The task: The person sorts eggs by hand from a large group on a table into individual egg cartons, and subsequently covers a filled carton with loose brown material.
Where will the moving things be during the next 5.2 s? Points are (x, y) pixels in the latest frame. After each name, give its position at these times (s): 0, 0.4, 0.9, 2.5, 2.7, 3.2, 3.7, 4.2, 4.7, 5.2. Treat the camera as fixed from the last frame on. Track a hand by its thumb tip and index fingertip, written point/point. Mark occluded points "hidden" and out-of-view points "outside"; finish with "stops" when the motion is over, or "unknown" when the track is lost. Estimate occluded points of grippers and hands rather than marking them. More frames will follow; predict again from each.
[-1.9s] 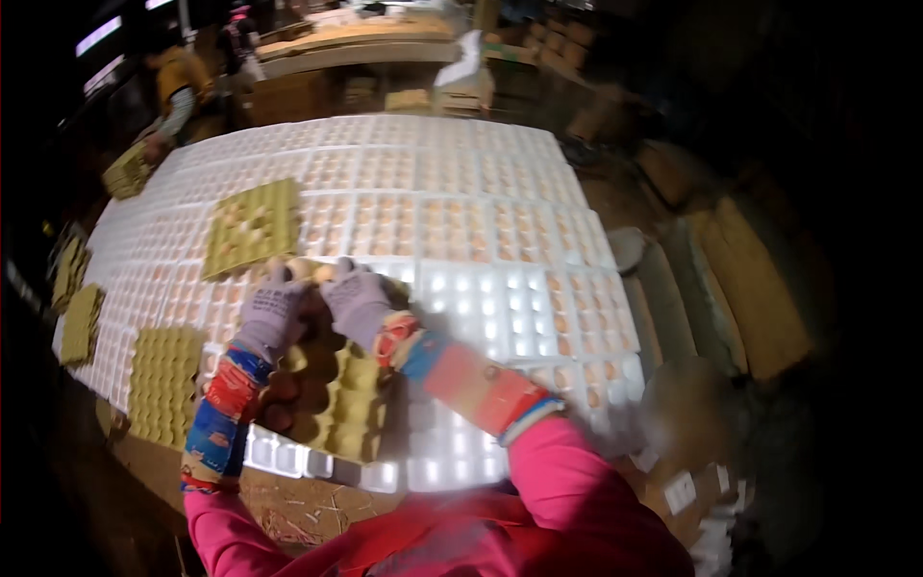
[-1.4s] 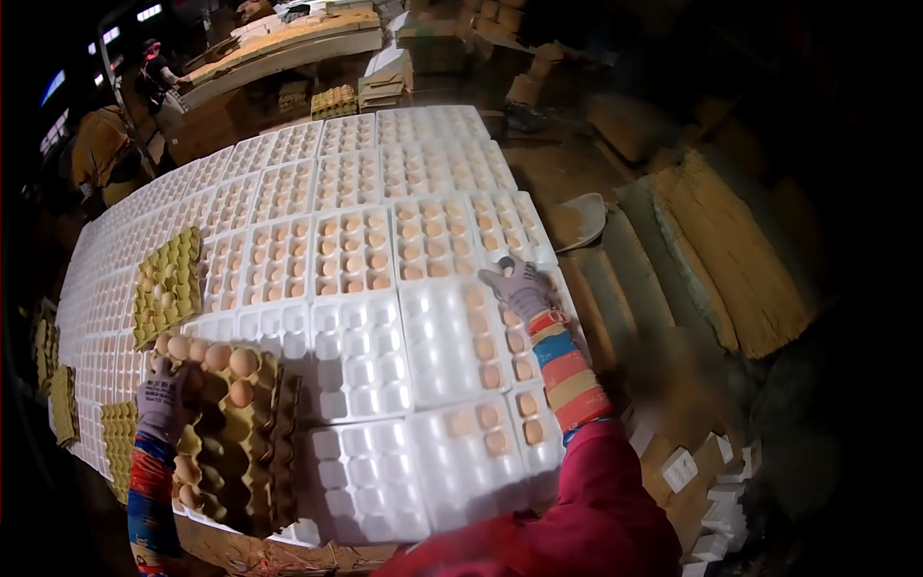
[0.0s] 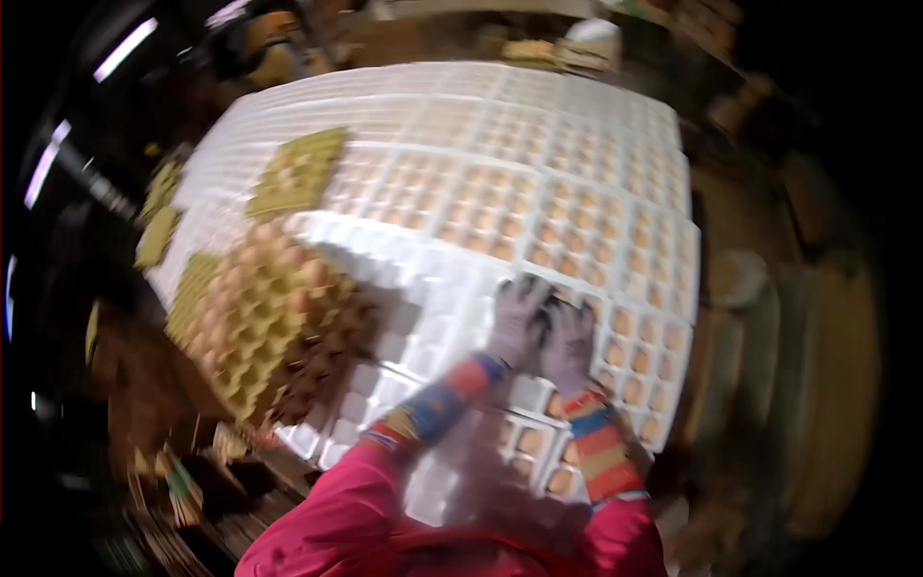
handful of brown eggs: hidden (195, 321) (183, 292) (400, 304) (426, 291) hidden hidden hidden hidden hidden
handful of brown eggs: hidden (302, 299) (344, 277) (496, 280) hidden hidden hidden hidden hidden hidden
handful of brown eggs: hidden hidden hidden hidden hidden hidden (227, 279) (193, 275) (223, 270) (244, 257)
left hand: (531, 313)/(540, 281) (233, 351)/(211, 318) (186, 300)/(194, 277) (411, 340)/(416, 306) (438, 308)/(440, 291) (450, 323)/(443, 282) (240, 319)/(234, 294) (177, 269)/(192, 258) (208, 267)/(225, 248) (231, 271)/(238, 247)
right hand: (540, 333)/(543, 310) (451, 320)/(464, 292) (353, 260)/(366, 255) (495, 279)/(502, 260) (500, 266)/(500, 246) (461, 256)/(464, 231) (298, 247)/(318, 222) (280, 254)/(292, 235) (289, 240)/(309, 211) (380, 367)/(409, 350)

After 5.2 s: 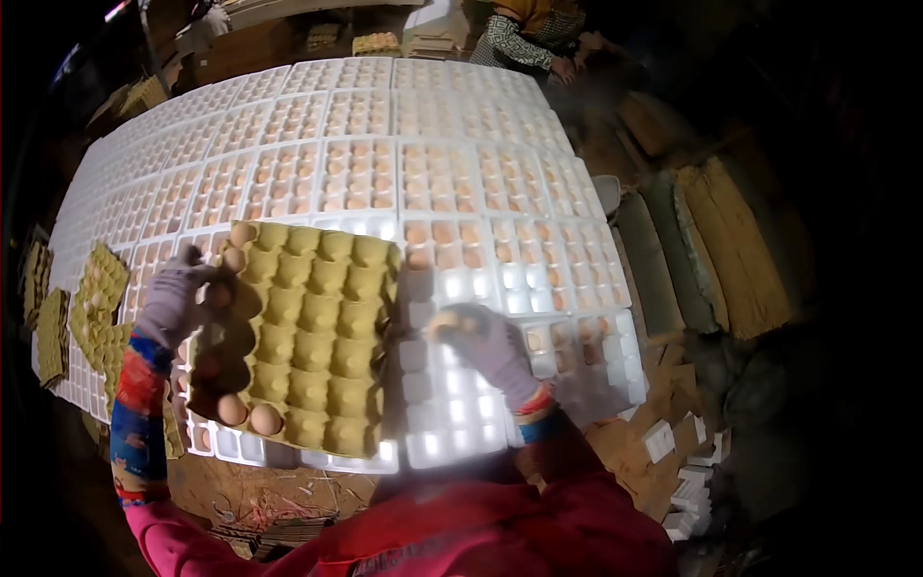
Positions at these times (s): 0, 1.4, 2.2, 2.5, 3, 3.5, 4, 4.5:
handful of brown eggs: hidden (244, 407) (195, 403) (159, 405) (185, 365) (432, 498) (637, 342) hidden
handful of brown eggs: hidden (241, 242) (241, 242) (247, 245) (255, 205) (577, 325) (626, 346) hidden
left hand: (204, 310)/(207, 275) (456, 372)/(455, 325) (210, 405)/(203, 378) (180, 398)/(173, 359) (207, 370)/(210, 342) (402, 502)/(396, 456) (620, 363)/(620, 339) (529, 348)/(528, 329)
right hand: (440, 326)/(451, 303) (540, 270)/(538, 257) (241, 337)/(241, 329) (237, 260)/(255, 229) (256, 220)/(262, 210) (566, 326)/(576, 312) (627, 347)/(632, 334) (597, 366)/(601, 349)

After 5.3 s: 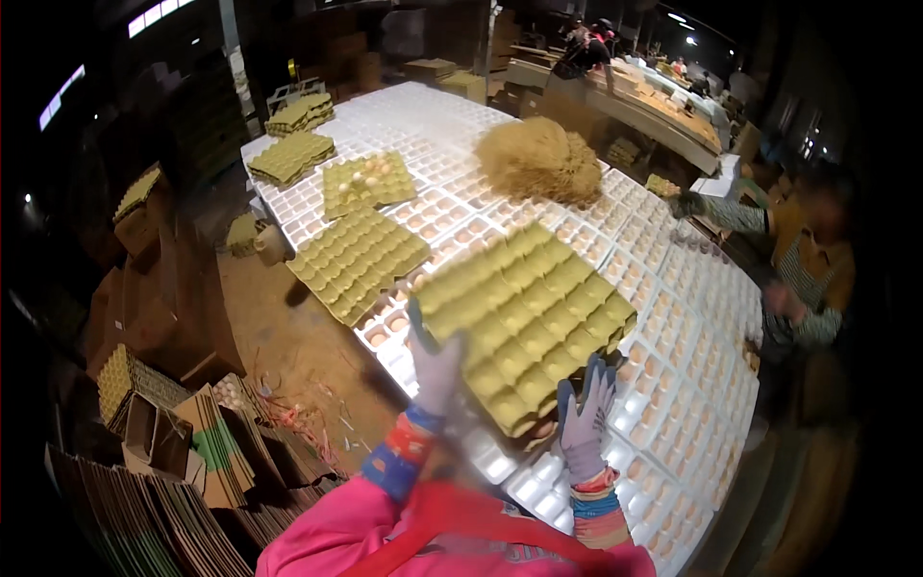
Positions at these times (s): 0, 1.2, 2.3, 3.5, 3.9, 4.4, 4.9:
yellow-green pulp egg tray: (519, 320) (358, 240) stops
handful of brown eggs: hidden hidden hidden hidden (559, 407) (599, 447) (594, 404)
handful of brown eggs: hidden hidden hidden hidden (522, 397) (529, 380) (550, 359)
left hand: (456, 333)/(408, 298) (469, 368)/(493, 339) (516, 322)/(535, 312) (582, 530)/(609, 510) (481, 410)/(514, 382) (527, 385)/(544, 367) (543, 371)/(567, 350)
right hand: (557, 395)/(587, 364) (501, 385)/(520, 365) (558, 375)/(585, 358) (639, 498)/(653, 481) (570, 433)/(583, 408) (592, 423)/(590, 411) (577, 411)/(597, 390)

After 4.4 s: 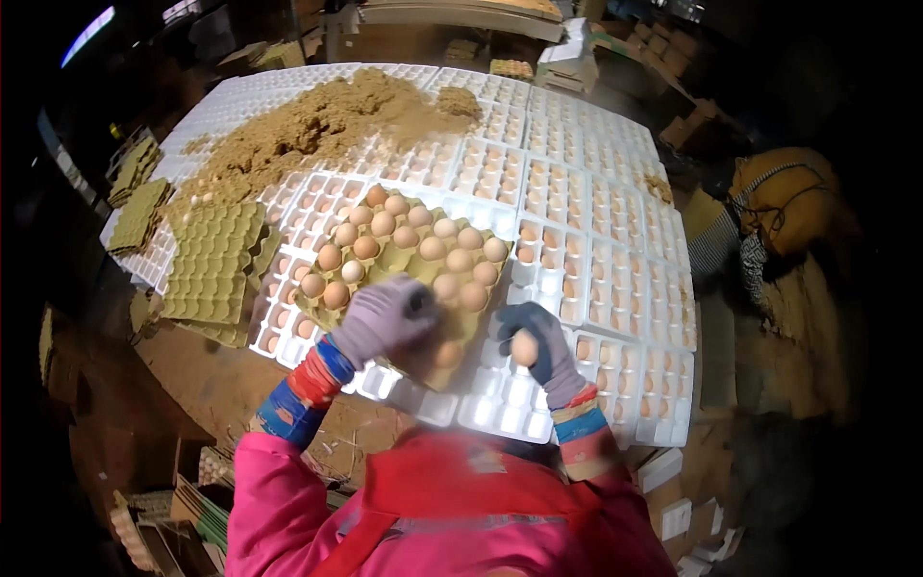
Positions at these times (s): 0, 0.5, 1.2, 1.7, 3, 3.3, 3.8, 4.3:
handful of brown eggs: (524, 348) (497, 305) (664, 430) (653, 420) hidden hidden hidden hidden
handful of brown eggs: (418, 310) (428, 280) (561, 387) (615, 423) hidden hidden hidden hidden
handful of brown eggs: hidden hidden hidden hidden (412, 203) (436, 238) (437, 221) (524, 367)
left hand: (416, 317)/(425, 291) (424, 296)/(440, 264) (558, 402)/(572, 368) (610, 431)/(619, 402) (422, 207)/(424, 216) (432, 264)/(446, 245) (437, 237)/(450, 220) (509, 375)/(524, 343)
right hand: (501, 327)/(497, 314) (481, 321)/(494, 289) (658, 428)/(673, 423) (681, 402)/(688, 391) (530, 254)/(534, 239) (511, 256)/(518, 229) (482, 244)/(502, 223) (577, 390)/(597, 376)

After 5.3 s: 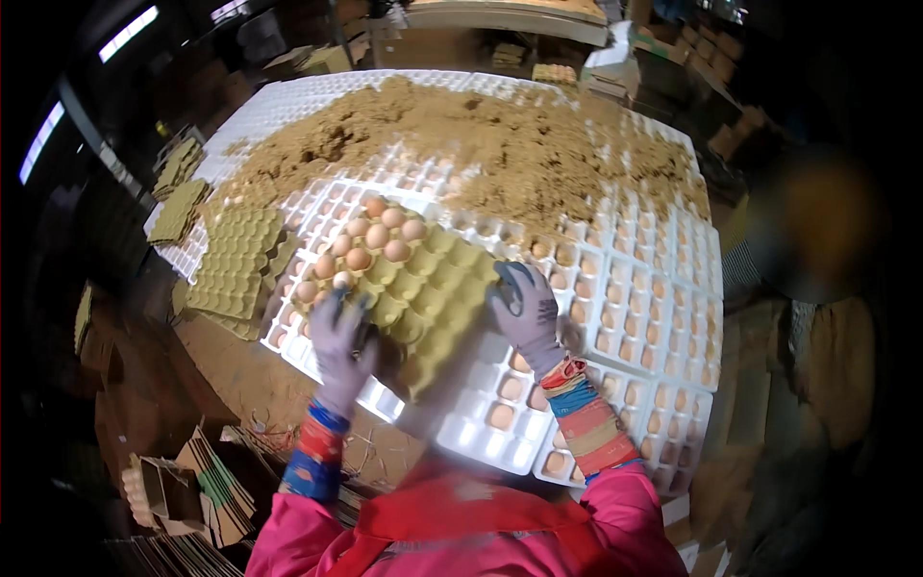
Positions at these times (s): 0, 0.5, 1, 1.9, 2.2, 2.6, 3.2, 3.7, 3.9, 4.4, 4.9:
yellow-green pulp egg tray: (397, 288) (397, 288) (397, 288) (397, 288) (397, 288) (397, 288) (397, 288) (397, 288) (405, 289) (407, 306) (439, 303)
brown egg: hidden hidden hidden hidden hidden hidden hidden hidden (350, 237) (360, 239) (370, 226)
left hand: (376, 336)/(363, 298) (399, 235)/(400, 225) (393, 243)/(386, 225) (441, 210)/(435, 190) (469, 246)/(475, 231) (467, 253)/(473, 247) (465, 215)/(466, 192) (362, 229)/(367, 198) (337, 270)/(332, 242) (335, 264)/(340, 256) (388, 258)/(404, 250)
right hand: (491, 295)/(500, 267) (429, 207)/(431, 196) (420, 197)/(426, 201) (492, 221)/(491, 209) (540, 238)/(540, 224) (495, 226)/(495, 210) (497, 223)/(504, 214) (505, 227)/(519, 216) (508, 219)/(520, 209) (466, 344)/(455, 335) (514, 357)/(520, 339)

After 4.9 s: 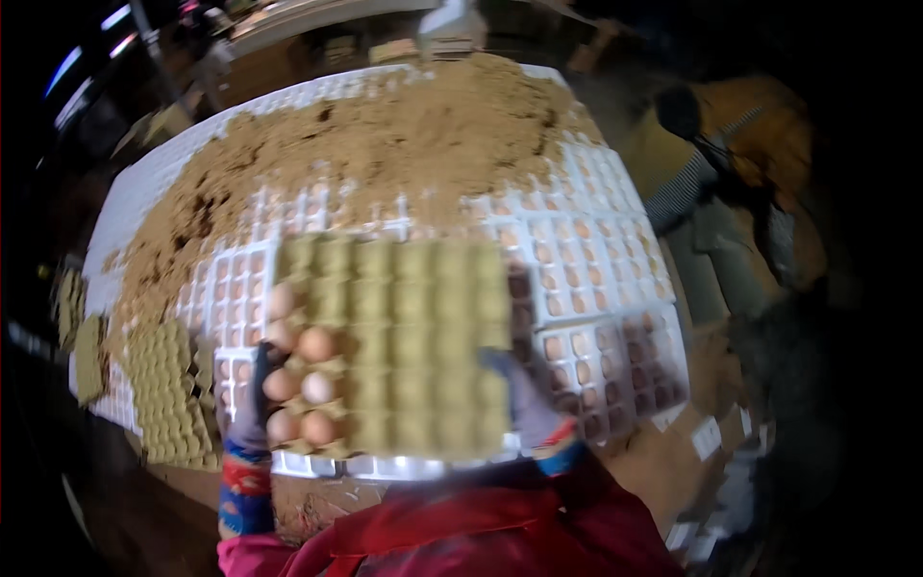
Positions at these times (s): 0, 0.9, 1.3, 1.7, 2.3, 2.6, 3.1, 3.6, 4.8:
yellow-green pulp egg tray: (389, 349) (545, 311) (545, 311) (545, 311) (545, 311) (545, 311) (545, 311) (545, 311) (203, 319)
handful of eggs: hidden (518, 294) (542, 322) (506, 374) (349, 237) (323, 265) hidden hidden hidden
handful of brown eggs: hidden (465, 339) (468, 303) (465, 377) (358, 326) (301, 281) hidden hidden hidden
brown egg: (281, 300) (471, 279) (471, 279) (471, 279) (471, 279) (471, 279) (471, 279) (490, 267) hidden
left hand: (317, 328)/(326, 308) (469, 356)/(468, 319) (480, 338)/(487, 290) (483, 400)/(482, 354) (367, 339)/(344, 312) (309, 285)/(301, 276) (304, 291)/(297, 271) (499, 378)/(464, 322) (228, 406)/(202, 402)
right hand: (491, 369)/(485, 346) (518, 304)/(511, 282) (544, 298)/(525, 285) (515, 398)/(511, 361) (356, 253)/(357, 232) (317, 249)/(313, 234) (289, 277)/(292, 256) (489, 270)/(490, 248) (470, 390)/(466, 341)

